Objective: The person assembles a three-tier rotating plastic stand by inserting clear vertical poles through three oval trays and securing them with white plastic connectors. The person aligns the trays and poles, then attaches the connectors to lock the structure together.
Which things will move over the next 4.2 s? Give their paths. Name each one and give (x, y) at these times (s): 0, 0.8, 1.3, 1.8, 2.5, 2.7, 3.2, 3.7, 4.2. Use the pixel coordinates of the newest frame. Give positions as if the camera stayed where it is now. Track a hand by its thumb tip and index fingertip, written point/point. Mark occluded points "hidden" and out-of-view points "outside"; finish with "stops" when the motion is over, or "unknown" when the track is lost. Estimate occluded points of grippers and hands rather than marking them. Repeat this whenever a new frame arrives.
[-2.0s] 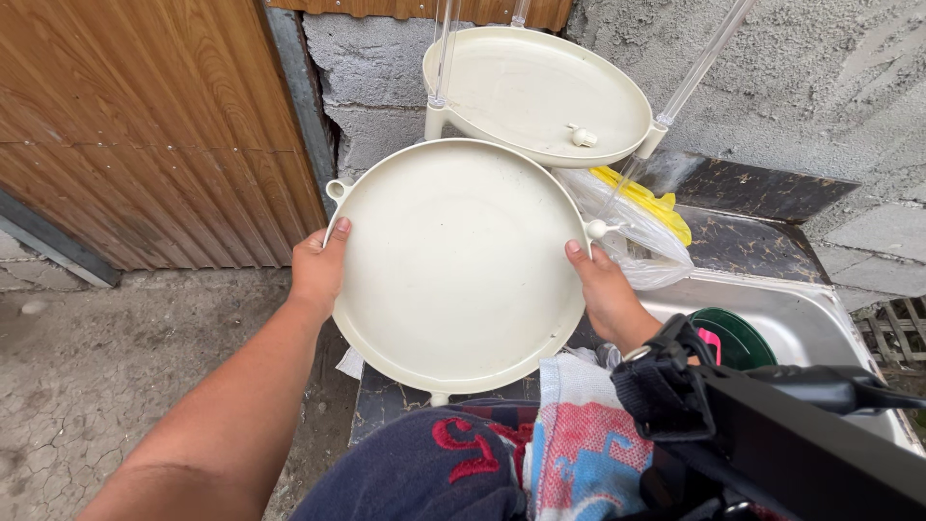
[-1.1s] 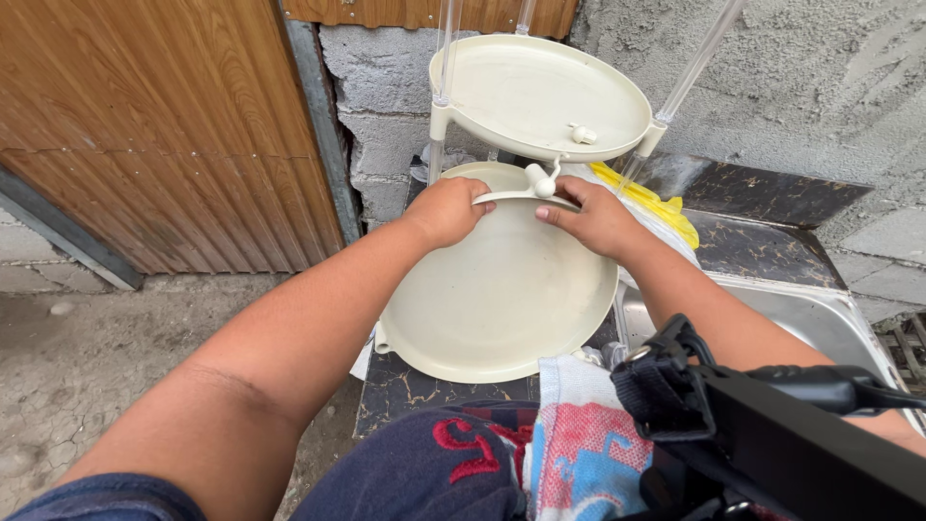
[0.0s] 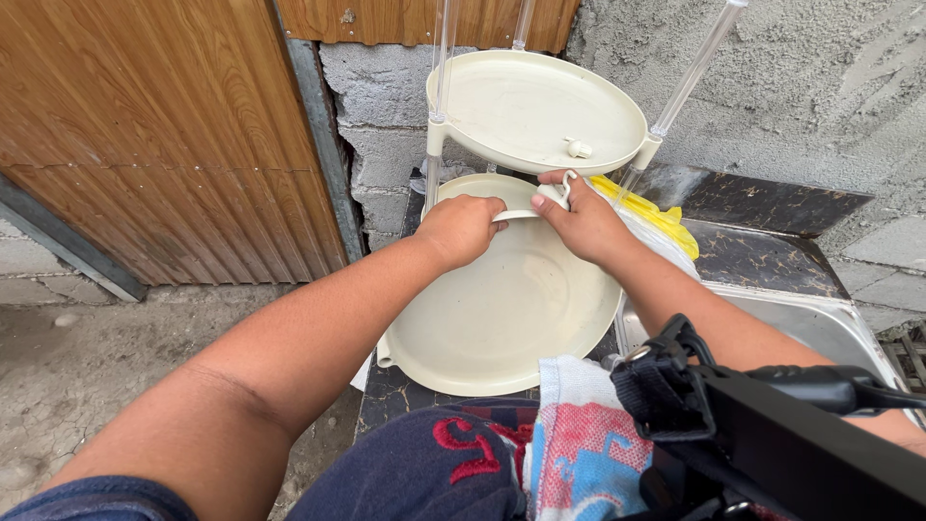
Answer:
left hand: (503, 225)/(498, 224) (510, 227)/(508, 230) (513, 233)/(505, 236) (509, 230)/(508, 233) (508, 227)/(506, 228) (511, 227)/(506, 229) (516, 230)/(511, 230) (524, 235)/(514, 236) (524, 226)/(514, 230)
right hand: (534, 196)/(545, 181) (567, 172)/(556, 188) (554, 179)/(563, 188) (576, 162)/(554, 189) (546, 203)/(557, 172) (542, 203)/(544, 173) (543, 202)/(538, 182) (546, 207)/(544, 202) (561, 188)/(590, 196)

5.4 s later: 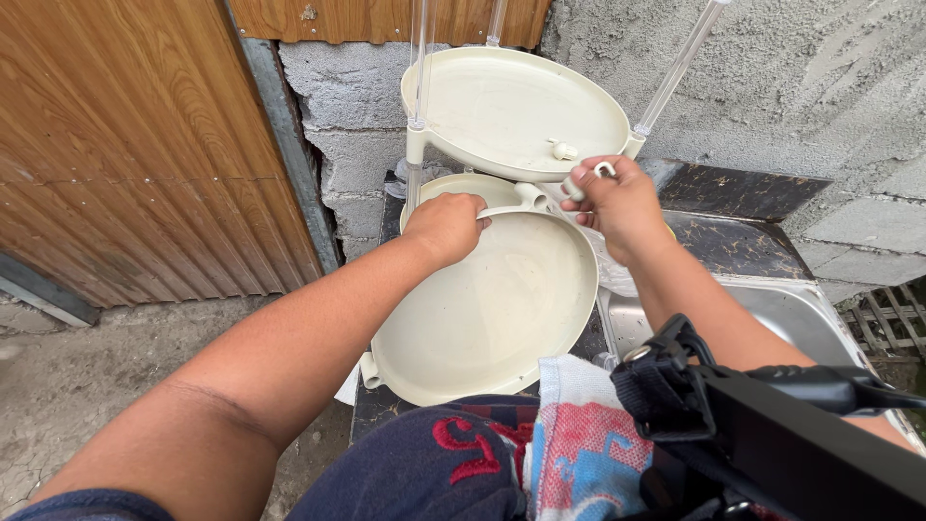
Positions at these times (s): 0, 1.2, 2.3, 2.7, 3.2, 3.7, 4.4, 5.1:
round cream plastic tray: (485, 307) (501, 275) (498, 275) (502, 296) (503, 315) (496, 306) (513, 322) (524, 327)
white plastic hook connector: (583, 181) (561, 148) stops
white plastic hook connector: hidden (634, 291) (556, 181) (540, 187) (538, 197) (553, 181) (541, 196) (530, 192)
left hand: (486, 223)/(478, 224) (416, 217)/(417, 221) (508, 215)/(500, 208) (510, 219)/(499, 217) (515, 235)/(498, 234) (516, 221)/(508, 228) (517, 232)/(503, 237) (516, 233)/(502, 233)
right hand: (575, 171)/(582, 166) (671, 264)/(627, 277) (535, 182)/(551, 165) (517, 193)/(521, 180) (513, 218)/(517, 194) (537, 165)/(545, 178) (519, 198)/(531, 184) (512, 202)/(522, 201)

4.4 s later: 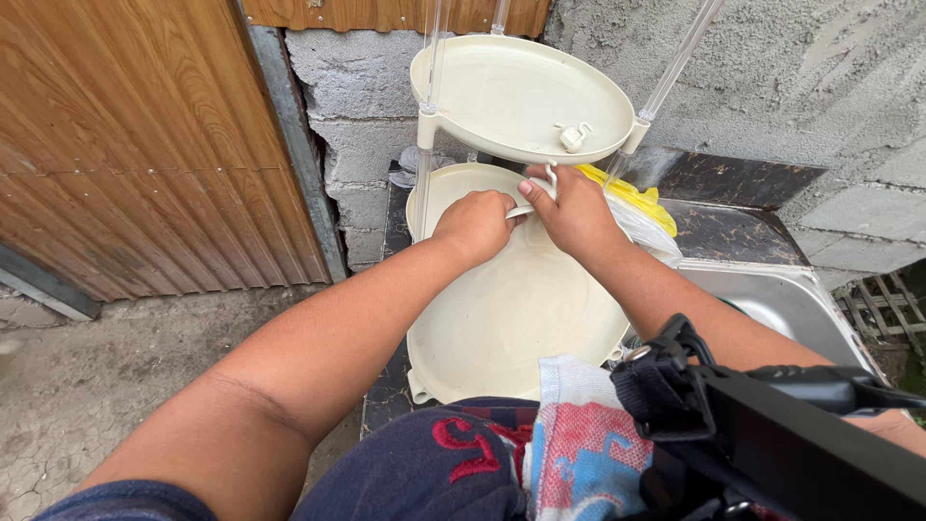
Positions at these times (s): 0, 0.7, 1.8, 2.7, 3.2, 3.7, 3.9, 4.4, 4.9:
round cream plastic tray: (518, 311) (529, 316) (518, 307) (515, 300) (509, 298) (481, 299) (448, 296) (409, 300) (384, 338)
white plastic hook connector: (546, 184) (535, 179) (521, 172) (522, 168) (521, 169) (563, 118) (574, 101) (552, 121) (551, 128)
left hand: (521, 221)/(507, 226) (520, 222)/(505, 222) (505, 219)/(490, 223) (499, 213)/(490, 217) (494, 213)/(486, 214) (430, 220)/(424, 230) (383, 228)/(383, 239) (317, 257)/(323, 266) (283, 311)/(282, 320)
right hand: (524, 186)/(535, 172) (516, 190)/(526, 188) (510, 180)/(514, 177) (507, 168)/(503, 168) (507, 171)/(500, 169) (542, 117)/(537, 122) (558, 108)/(561, 102) (545, 122)/(551, 101) (555, 106)/(561, 88)

